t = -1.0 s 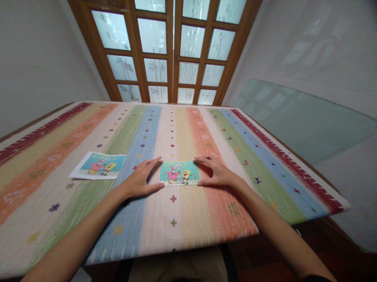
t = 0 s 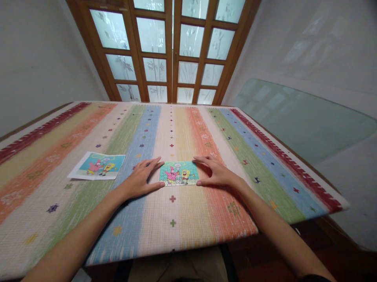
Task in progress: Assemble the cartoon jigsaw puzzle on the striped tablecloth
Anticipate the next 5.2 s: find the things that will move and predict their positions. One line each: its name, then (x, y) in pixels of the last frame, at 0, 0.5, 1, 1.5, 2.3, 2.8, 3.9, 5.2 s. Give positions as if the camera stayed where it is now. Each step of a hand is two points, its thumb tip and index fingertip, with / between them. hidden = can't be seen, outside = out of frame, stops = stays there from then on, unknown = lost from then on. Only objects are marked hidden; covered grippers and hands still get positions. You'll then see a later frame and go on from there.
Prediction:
left hand: (162, 183)/(164, 162) (160, 183)/(161, 160) (161, 183)/(162, 160) (163, 182)/(164, 161) (160, 183)/(166, 174) (160, 183)/(166, 174) (160, 184)/(167, 174) (156, 176)/(159, 161)
right hand: (198, 185)/(191, 159) (198, 185)/(192, 161) (197, 185)/(191, 162) (196, 184)/(191, 162) (196, 186)/(189, 172) (196, 185)/(190, 173) (196, 185)/(190, 173) (197, 169)/(196, 160)

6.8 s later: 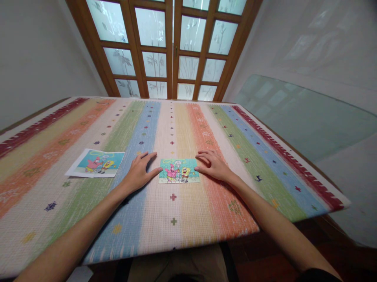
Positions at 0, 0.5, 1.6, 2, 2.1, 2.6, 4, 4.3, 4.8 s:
left hand: (160, 168)/(156, 155) (160, 169)/(157, 155) (161, 169)/(160, 157) (161, 169)/(159, 157) (161, 169)/(160, 157) (161, 169)/(160, 158) (161, 168)/(160, 158) (160, 173)/(160, 156) (161, 179)/(161, 156)
right hand: (195, 169)/(195, 159) (196, 168)/(195, 159) (195, 168)/(194, 160) (195, 169)/(194, 160) (195, 169)/(194, 160) (195, 168)/(194, 160) (194, 167)/(194, 162) (196, 173)/(193, 161) (197, 180)/(193, 161)

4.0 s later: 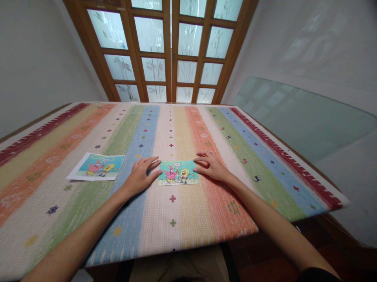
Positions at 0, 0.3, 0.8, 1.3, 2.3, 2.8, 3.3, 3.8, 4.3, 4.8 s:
printed cartoon reference sheet: (97, 167) (97, 167) (97, 167) (97, 167) (100, 167) (105, 167) (121, 148) (169, 140) (175, 144) (176, 146)
left hand: (161, 171)/(160, 160) (160, 175)/(160, 158) (161, 181)/(161, 159) (160, 181)/(159, 156) (90, 164)/(83, 165) (88, 168)/(82, 171) (102, 148)/(100, 151) (153, 137)/(151, 138) (162, 141)/(159, 142) (164, 146)/(159, 146)
right hand: (194, 169)/(193, 164) (195, 175)/(193, 163) (196, 181)/(192, 163) (196, 181)/(193, 162) (198, 164)/(193, 162) (198, 163)/(193, 163) (197, 156)/(193, 158) (187, 143)/(184, 147) (190, 143)/(190, 146) (190, 144)/(190, 148)

